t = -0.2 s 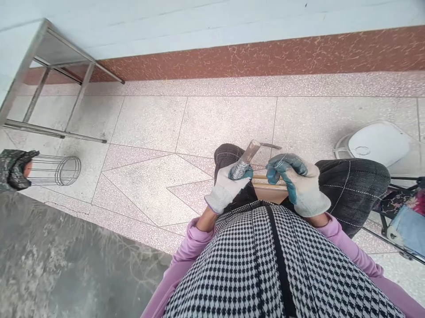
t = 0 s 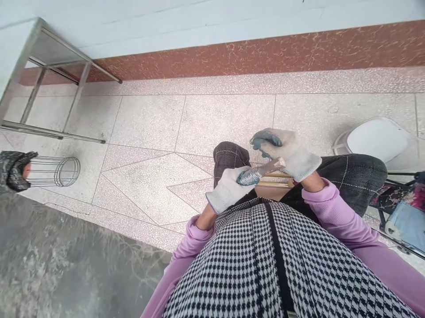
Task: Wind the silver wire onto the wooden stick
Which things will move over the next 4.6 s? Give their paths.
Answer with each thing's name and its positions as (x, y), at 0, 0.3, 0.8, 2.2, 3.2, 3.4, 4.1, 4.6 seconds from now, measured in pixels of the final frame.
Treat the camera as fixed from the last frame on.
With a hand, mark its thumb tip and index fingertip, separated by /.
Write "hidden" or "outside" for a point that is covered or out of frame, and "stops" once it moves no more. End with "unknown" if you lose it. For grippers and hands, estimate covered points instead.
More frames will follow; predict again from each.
wooden stick wrapped with wire: (237, 165) (236, 166) (234, 168) (221, 165) (223, 170) (220, 167) (227, 169) (229, 167)
thin silver wire: (256, 155) (252, 153) (245, 151) (248, 175) (252, 166) (263, 164) (252, 174) (254, 169)

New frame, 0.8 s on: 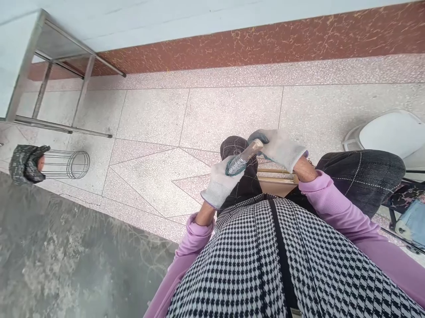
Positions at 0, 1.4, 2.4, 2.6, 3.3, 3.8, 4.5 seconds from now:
wooden stick wrapped with wire: (239, 163) (226, 159) (229, 165) (225, 161) (233, 164) (235, 162) (238, 164)
thin silver wire: (251, 146) (253, 171) (258, 161) (270, 159) (258, 169) (261, 164) (259, 170)
left hand: (246, 168)/(244, 162) (242, 163)/(239, 164) (249, 172)/(248, 169) (243, 166)/(243, 164) (250, 172)/(248, 170) (251, 172)/(243, 177) (256, 169)/(242, 177)
right hand: (249, 147)/(250, 148) (263, 176)/(255, 175) (265, 151)/(259, 148) (290, 149)/(284, 147) (259, 173)/(253, 164) (258, 174)/(255, 164) (262, 173)/(254, 167)

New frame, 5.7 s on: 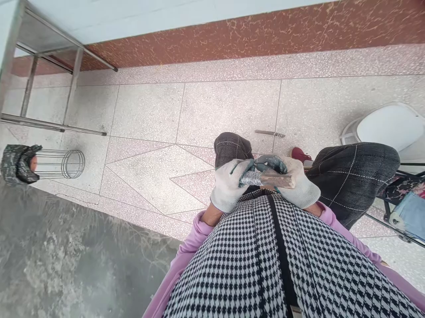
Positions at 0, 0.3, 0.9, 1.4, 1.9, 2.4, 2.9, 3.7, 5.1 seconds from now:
wooden stick wrapped with wire: (258, 178) (259, 181) (232, 160) (251, 174) (238, 162) (234, 165) (230, 165) (222, 165) (220, 154)
thin silver wire: (259, 167) (259, 168) (256, 168) (259, 165) (259, 166) (269, 160) (280, 142) (248, 152) (251, 172)
left hand: (255, 177)/(254, 164) (254, 176)/(253, 165) (252, 165)/(245, 170) (254, 173)/(257, 164) (257, 174)/(252, 176) (253, 180)/(249, 177) unknown
right hand: (256, 173)/(254, 167) (260, 168)/(255, 168) (260, 172)/(253, 164) (260, 171)/(257, 164) (267, 169)/(259, 165) (289, 154)/(280, 153) (320, 109)/(314, 108) unknown

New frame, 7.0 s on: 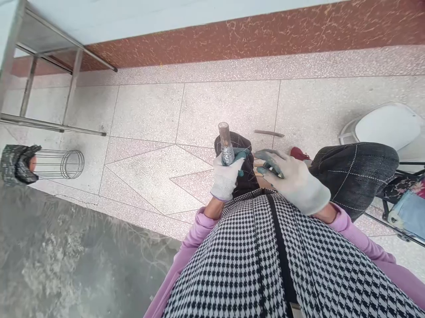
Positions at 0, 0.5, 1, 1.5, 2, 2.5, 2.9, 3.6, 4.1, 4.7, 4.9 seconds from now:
wooden stick wrapped with wire: (228, 154) (218, 159) (215, 162) (214, 163) (197, 156) (192, 157) (177, 162) (177, 167) (172, 169) (192, 164) (195, 164)
thin silver wire: (255, 163) (262, 156) (265, 161) (280, 153) (270, 151) (267, 156) (238, 168) (233, 169) (243, 155) (254, 157) (258, 157)
left hand: (244, 155)/(242, 153) (235, 159)/(228, 161) (230, 165)/(223, 169) (230, 171)/(229, 168) (215, 165)/(212, 160) (211, 162)/(206, 156) (195, 161)/(188, 161) (190, 166)/(187, 164) (186, 170)/(183, 166) (203, 167)/(201, 165) (207, 167)/(205, 163)
right hand: (263, 169)/(257, 156) (289, 156)/(279, 152) (295, 153)/(287, 152) (329, 140)/(322, 135) (336, 144)/(329, 140) (328, 146)/(322, 141) (264, 174)/(259, 168) (255, 162)/(258, 164) (281, 159)/(276, 153) (322, 129)/(320, 124) (331, 119)/(327, 119)

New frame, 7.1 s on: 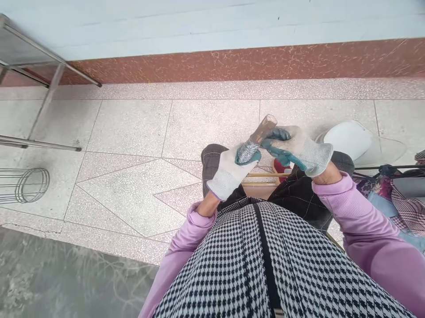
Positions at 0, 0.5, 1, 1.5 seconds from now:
wooden stick wrapped with wire: (248, 150) (226, 152) (224, 154) (160, 155)
thin silver wire: (264, 152) (262, 149) (246, 161) (244, 169)
left hand: (259, 157)/(253, 155) (246, 156)/(240, 158) (242, 157)/(236, 158) (172, 143)/(167, 156)
right hand: (261, 144)/(264, 145) (276, 135)/(272, 139) unknown

